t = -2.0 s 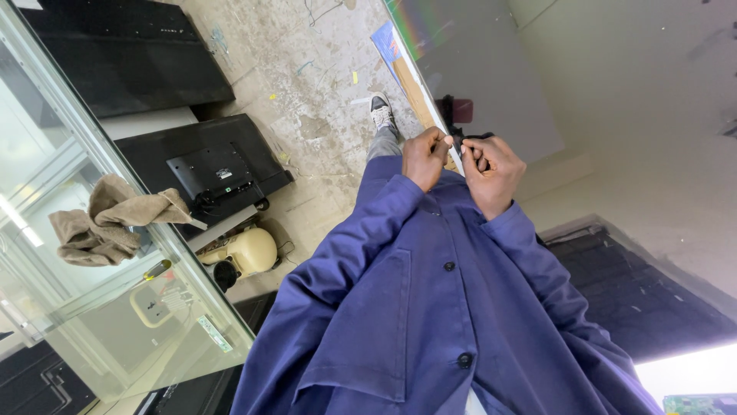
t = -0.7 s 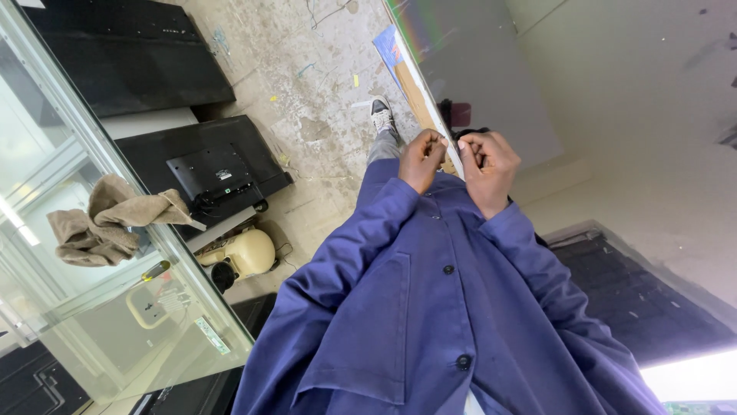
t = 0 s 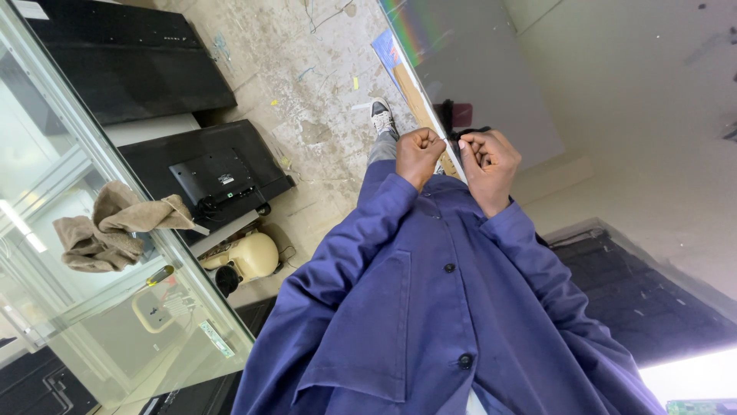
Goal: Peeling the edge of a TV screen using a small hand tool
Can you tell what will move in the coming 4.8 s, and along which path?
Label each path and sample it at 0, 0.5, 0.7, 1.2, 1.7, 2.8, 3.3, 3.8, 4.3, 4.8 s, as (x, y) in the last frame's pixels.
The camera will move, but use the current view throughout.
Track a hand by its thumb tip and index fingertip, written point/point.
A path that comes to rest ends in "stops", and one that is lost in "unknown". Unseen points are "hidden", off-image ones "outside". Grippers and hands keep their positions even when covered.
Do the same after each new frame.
small metal blade tool: (446, 141) (443, 141) (441, 140) (442, 136) (449, 136) (446, 134) (443, 131) (437, 136) (434, 126) (439, 122)
left hand: (441, 144)/(440, 151) (442, 141)/(441, 152) (437, 136)/(442, 148) (439, 134)/(442, 140) (444, 137)/(444, 143) (446, 127)/(440, 137) (438, 132)/(439, 137) (436, 141)/(435, 147) (427, 122)/(436, 130) (438, 124)/(435, 133)
right hand: (465, 139)/(464, 136) (448, 140)/(445, 138) (448, 141)/(444, 137) (461, 137)/(459, 133) (460, 136)/(459, 131) (449, 142)/(445, 138) (453, 135)/(450, 130) (437, 129)/(435, 127) (435, 156)/(444, 172) (426, 162)/(448, 172)

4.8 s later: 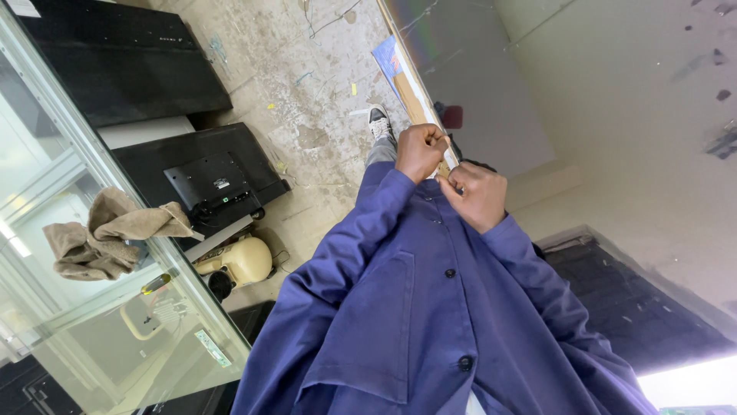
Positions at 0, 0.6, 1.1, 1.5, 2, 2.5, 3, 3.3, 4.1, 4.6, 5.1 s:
left hand: (446, 139)/(442, 148) (439, 148)/(436, 152) (437, 141)/(440, 138) (449, 141)/(442, 145) (441, 131)/(442, 146) (441, 135)/(435, 145) (442, 138)/(444, 144) (436, 141)/(437, 146) (440, 128)/(440, 142) (436, 123)/(435, 134) (439, 133)/(439, 138)
right hand: (436, 178)/(457, 188) (455, 154)/(457, 154) (458, 151)/(456, 149) (458, 151)/(456, 149) (458, 151)/(455, 149) (456, 150)/(454, 147) (461, 147)/(459, 144) (451, 143)/(452, 135) (457, 133)/(457, 128) (450, 118)/(451, 112) (453, 117)/(452, 110)

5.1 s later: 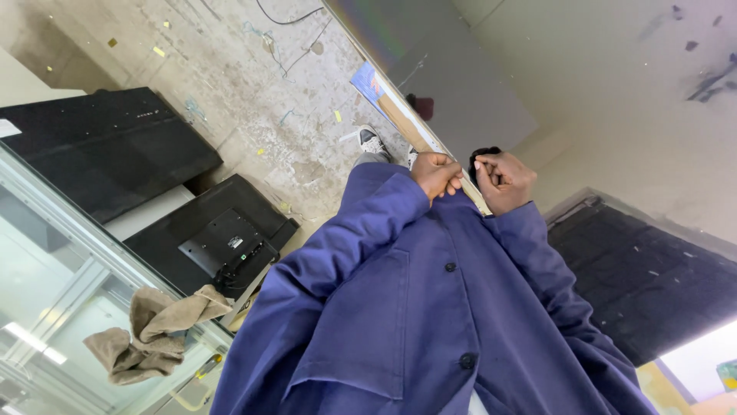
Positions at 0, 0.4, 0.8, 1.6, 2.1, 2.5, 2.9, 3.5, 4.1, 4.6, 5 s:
left hand: (461, 171)/(462, 175) (451, 173)/(455, 178) (443, 173)/(447, 181) (457, 166)/(458, 170) (444, 170)/(446, 175) (459, 163)/(450, 169) (448, 161)/(457, 169) (452, 164)/(455, 171) (446, 165)/(448, 172) (445, 163)/(451, 173) (450, 159)/(452, 166)
right hand: (478, 160)/(476, 156) (473, 173)/(474, 166) (463, 171)/(462, 166) (482, 171)/(479, 166) (470, 172)/(471, 165) (480, 164)/(478, 159) (481, 164)/(478, 159) (481, 164)/(477, 159) (468, 167)/(469, 164) (469, 164)/(467, 169) (468, 170)/(466, 174)

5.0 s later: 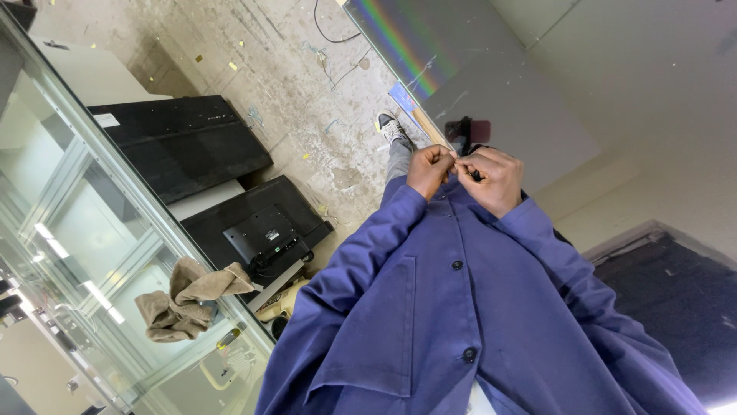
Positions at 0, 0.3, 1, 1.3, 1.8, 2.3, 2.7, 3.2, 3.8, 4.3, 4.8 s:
left hand: (454, 155)/(456, 162) (450, 159)/(450, 164) (445, 162)/(447, 170) (461, 160)/(455, 162) (439, 157)/(446, 168) (459, 162)/(461, 165) (452, 164)/(454, 172) (456, 154)/(452, 158) (452, 154)/(453, 157) (447, 153)/(449, 158) (440, 152)/(443, 162)
right hand: (461, 161)/(458, 163) (461, 163)/(457, 163) (457, 160)/(457, 159) (451, 193)/(459, 195) (457, 185)/(455, 159) (477, 170)/(472, 166) (478, 169)/(472, 167) (477, 167)/(472, 163) (476, 166)/(472, 163) (459, 146)/(462, 142) (453, 150)/(451, 146)

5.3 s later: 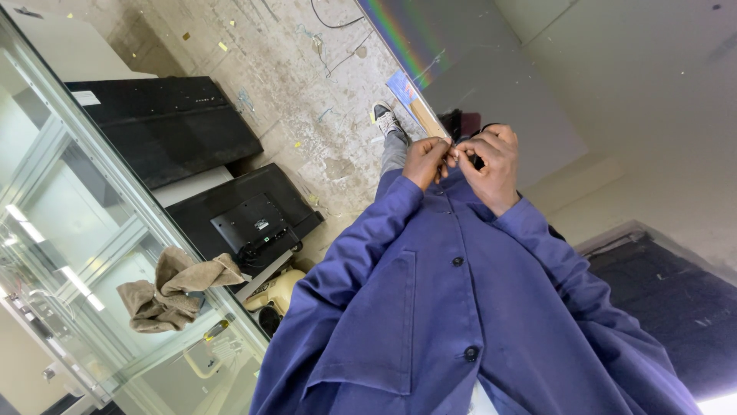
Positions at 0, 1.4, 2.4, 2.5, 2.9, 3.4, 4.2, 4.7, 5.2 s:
small metal blade tool: (449, 153) (454, 150) (446, 143) (442, 143) (446, 142) (438, 145) (436, 138) (442, 141) (439, 128)
left hand: (450, 142)/(456, 153) (449, 151)/(450, 158) (444, 141)/(445, 153) (439, 133)/(445, 147) (448, 139)/(448, 144) (437, 142)/(439, 148) (436, 137)/(427, 144) (442, 141)/(439, 140) (445, 127)/(444, 134)
right hand: (457, 149)/(457, 149) (468, 142)/(469, 129) (452, 142)/(451, 140) (452, 139)/(452, 136) (450, 147)/(448, 145) (457, 140)/(457, 129) (457, 138)/(456, 135) (454, 137)/(456, 136) (473, 131)/(474, 132)

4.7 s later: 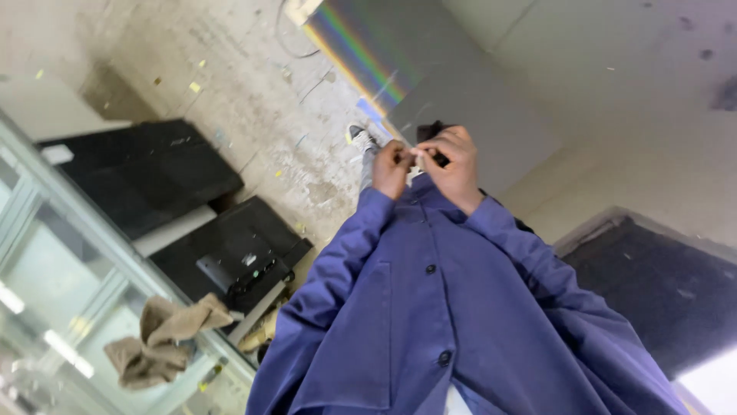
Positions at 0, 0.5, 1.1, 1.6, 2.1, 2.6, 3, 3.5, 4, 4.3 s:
small metal blade tool: (411, 153) (406, 141) (403, 146) (390, 141) (397, 142) (397, 148) stops
left hand: (411, 153)/(409, 153) (411, 139)/(411, 146) (403, 147)/(401, 152) (392, 142)/(391, 150) (398, 139)/(397, 152) (402, 145)/(404, 149) (404, 150)/(403, 154) (397, 143)/(406, 152) (403, 146)/(403, 152) (397, 148)/(397, 158)
right hand: (416, 149)/(418, 147) (433, 141)/(434, 142) (424, 148)/(427, 149) (413, 147)/(418, 152) (414, 145)/(428, 158) (418, 152)/(424, 157) (415, 154)/(416, 148) (416, 146)/(417, 150) (417, 147)/(418, 148) (413, 143)/(414, 141)

